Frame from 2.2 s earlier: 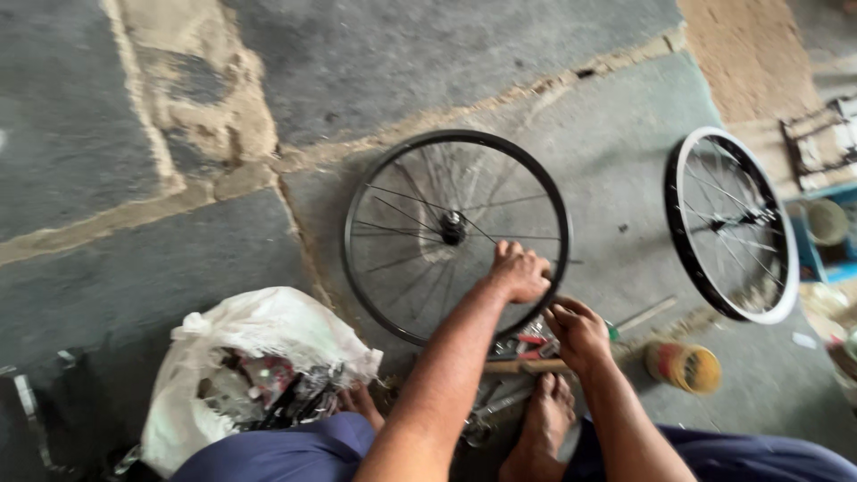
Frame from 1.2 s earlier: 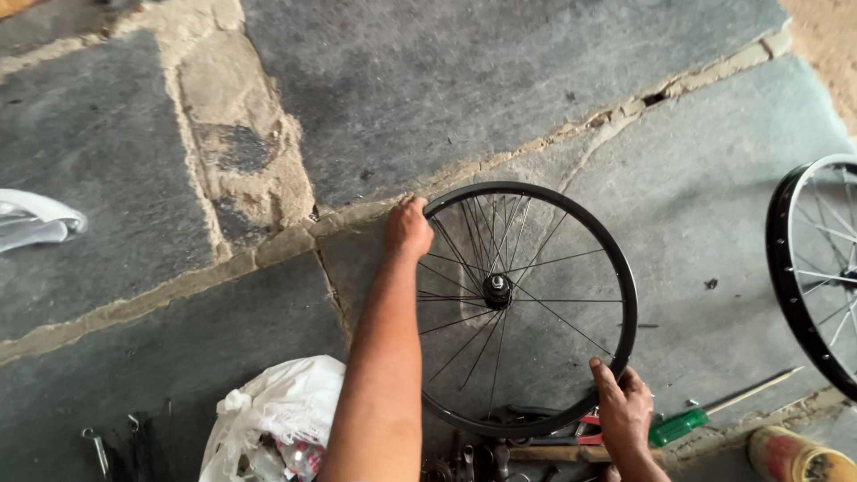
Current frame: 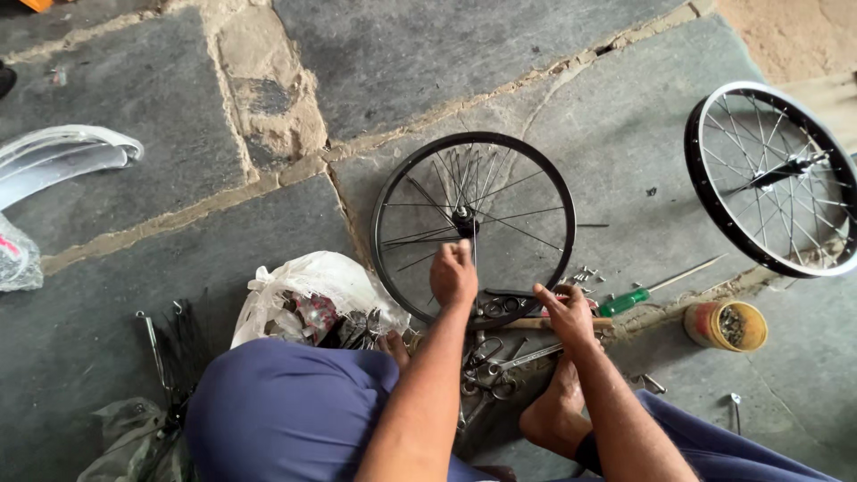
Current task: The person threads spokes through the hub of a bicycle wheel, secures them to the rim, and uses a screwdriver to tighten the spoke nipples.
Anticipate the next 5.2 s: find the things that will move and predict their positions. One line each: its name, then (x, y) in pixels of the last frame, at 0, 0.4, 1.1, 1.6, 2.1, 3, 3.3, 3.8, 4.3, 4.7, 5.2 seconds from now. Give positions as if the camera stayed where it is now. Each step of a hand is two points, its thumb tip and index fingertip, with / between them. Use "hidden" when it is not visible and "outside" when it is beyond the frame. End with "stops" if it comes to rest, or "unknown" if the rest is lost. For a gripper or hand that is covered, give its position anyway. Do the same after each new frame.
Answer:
black partly laced bicycle wheel: (471, 229) (477, 238) (480, 240) stops
left hand: (470, 242)/(460, 253) (485, 280)/(467, 266) (489, 258)/(487, 259) (461, 228)/(461, 225) (474, 255)/(470, 251) (554, 285)/(555, 288) (564, 280)/(571, 286) (564, 279)/(569, 285) stops
right hand: (538, 289)/(553, 292) (531, 306)/(537, 314) (538, 306)/(542, 312) (554, 303)/(551, 318) (548, 298)/(553, 318) (594, 318)/(592, 308) (612, 307)/(610, 301) (607, 289)/(604, 293) (582, 296)/(584, 289) stops

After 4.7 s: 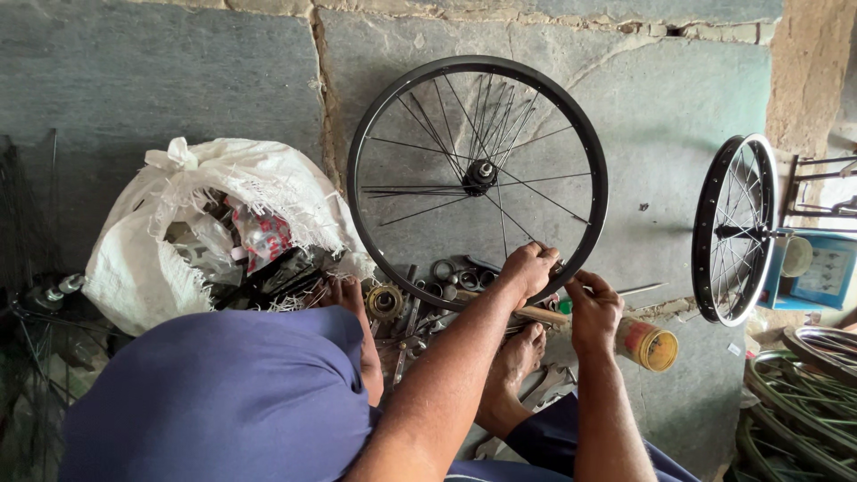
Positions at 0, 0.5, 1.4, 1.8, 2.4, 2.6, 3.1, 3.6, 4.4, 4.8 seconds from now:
right hand: (569, 277)/(572, 272) (570, 278)/(570, 272) (565, 274)/(568, 267) (569, 273)/(573, 266) (570, 275)/(575, 262) (568, 278)/(574, 264) (571, 306)/(564, 294) (570, 285)/(564, 286) (565, 302)/(559, 301) (567, 330)/(566, 327)

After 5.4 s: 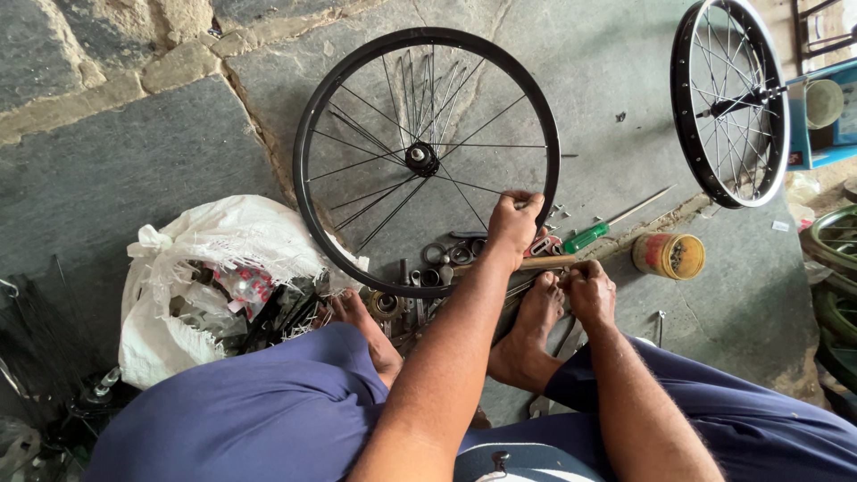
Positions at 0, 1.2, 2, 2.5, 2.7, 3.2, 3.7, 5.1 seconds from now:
black partly laced bicycle wheel: (424, 161) (429, 160) (438, 153) (440, 156) (436, 157) (436, 154) stops
right hand: (574, 272)/(572, 269) (580, 226)/(574, 223) (575, 215)/(570, 209) (566, 226)/(572, 220) (560, 225)/(574, 221) (556, 228)/(573, 225) (556, 229)/(572, 224) (557, 212)/(560, 209)

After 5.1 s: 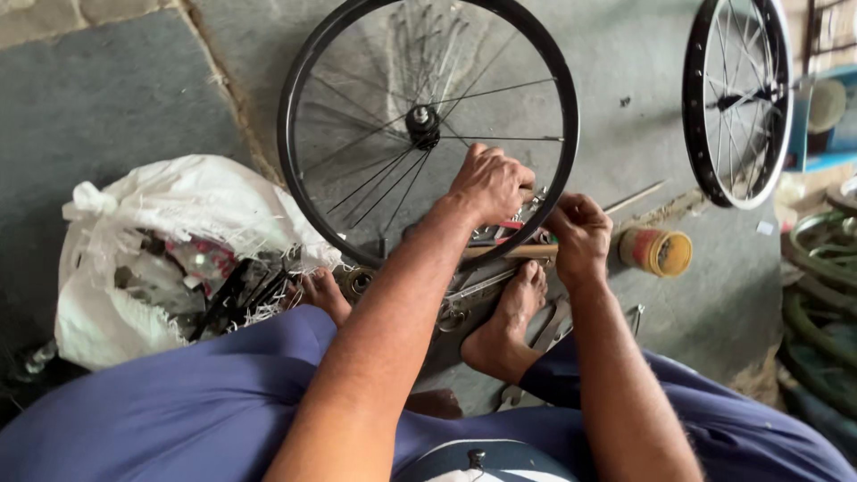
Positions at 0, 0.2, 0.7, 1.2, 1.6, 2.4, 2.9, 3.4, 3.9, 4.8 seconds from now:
black partly laced bicycle wheel: (427, 129) (425, 151) (422, 148) (419, 149) (416, 144) (425, 162) (422, 159) (413, 164) stops
left hand: (530, 196)/(523, 199) (545, 201)/(541, 197) (543, 195)/(540, 193) (537, 187)/(530, 197) (534, 191)/(527, 192) (534, 204)/(530, 191) (530, 195)/(523, 194) (527, 197)/(518, 196) (484, 94)/(475, 98) (264, 131)/(245, 116)
right hand: (547, 208)/(551, 205) (558, 206)/(555, 199) (552, 201)/(554, 195) (549, 203)/(550, 198) (547, 203)/(547, 195) (541, 210)/(541, 201) (540, 209)/(541, 199) (536, 213)/(535, 201) (544, 210)/(541, 201) (534, 200)/(535, 198)

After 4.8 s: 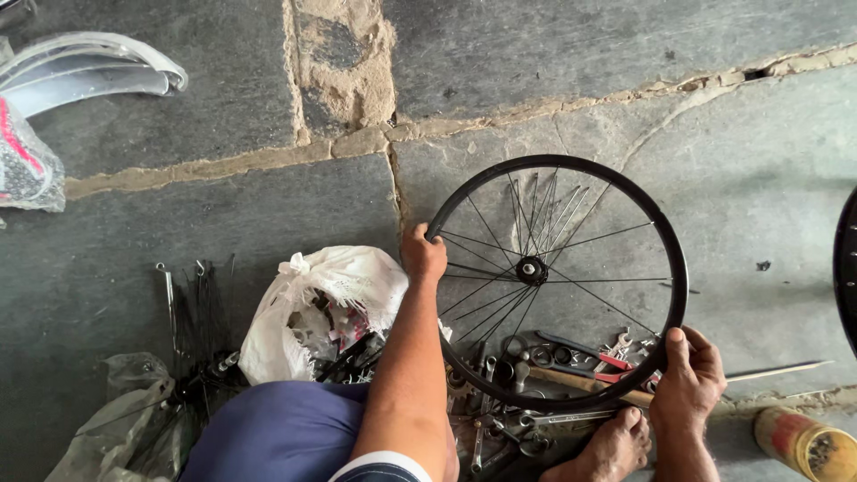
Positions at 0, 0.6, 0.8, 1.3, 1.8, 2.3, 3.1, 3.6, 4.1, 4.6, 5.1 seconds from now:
black partly laced bicycle wheel: (552, 280) (545, 276) (545, 276) (543, 279) (543, 275) (534, 272) (541, 265) (534, 259) stops
left hand: (436, 235)/(425, 224) (437, 233)/(427, 227) (436, 230)/(425, 223) (452, 194)/(449, 180) (476, 169)/(471, 155) (639, 320)/(630, 312) (649, 318)/(650, 308) (634, 280)/(633, 280) (395, 241)/(394, 245) (402, 244)/(398, 242) (413, 206)/(405, 207)
right hand: (677, 333)/(680, 331) (671, 330)/(672, 326) (661, 331)/(671, 322) (658, 331)/(668, 322) (667, 327)/(667, 319) (660, 337)/(651, 331) (658, 324)/(640, 323) (655, 319)/(633, 322) (646, 316)/(625, 316) (647, 316)/(625, 316) (637, 311)/(626, 305)

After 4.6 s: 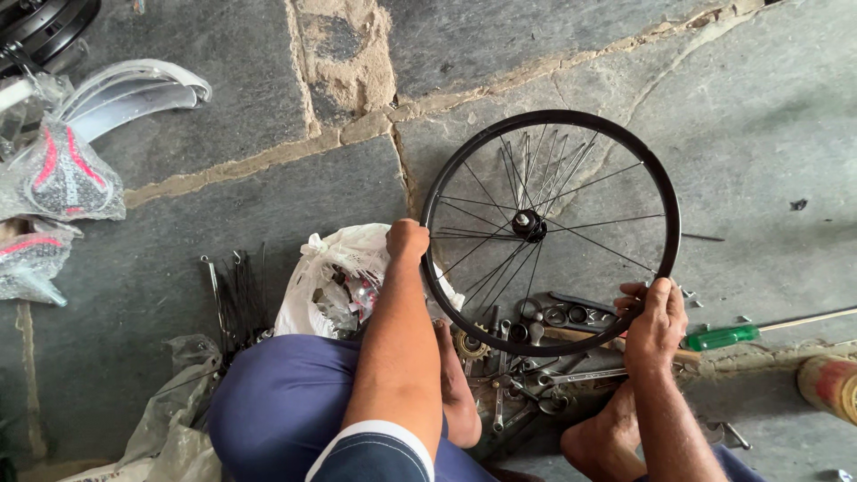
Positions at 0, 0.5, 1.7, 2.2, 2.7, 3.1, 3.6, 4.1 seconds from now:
left hand: (421, 231)/(418, 229) (427, 192)/(420, 194) (458, 161)/(452, 150) (481, 128)/(486, 116) (485, 124)/(488, 117) (522, 109)/(530, 111) (523, 112)/(533, 112) (580, 108)/(575, 117)
right hand: (665, 280)/(644, 283) (655, 276)/(645, 272) (666, 264)/(663, 256) (660, 263)/(659, 255) stops

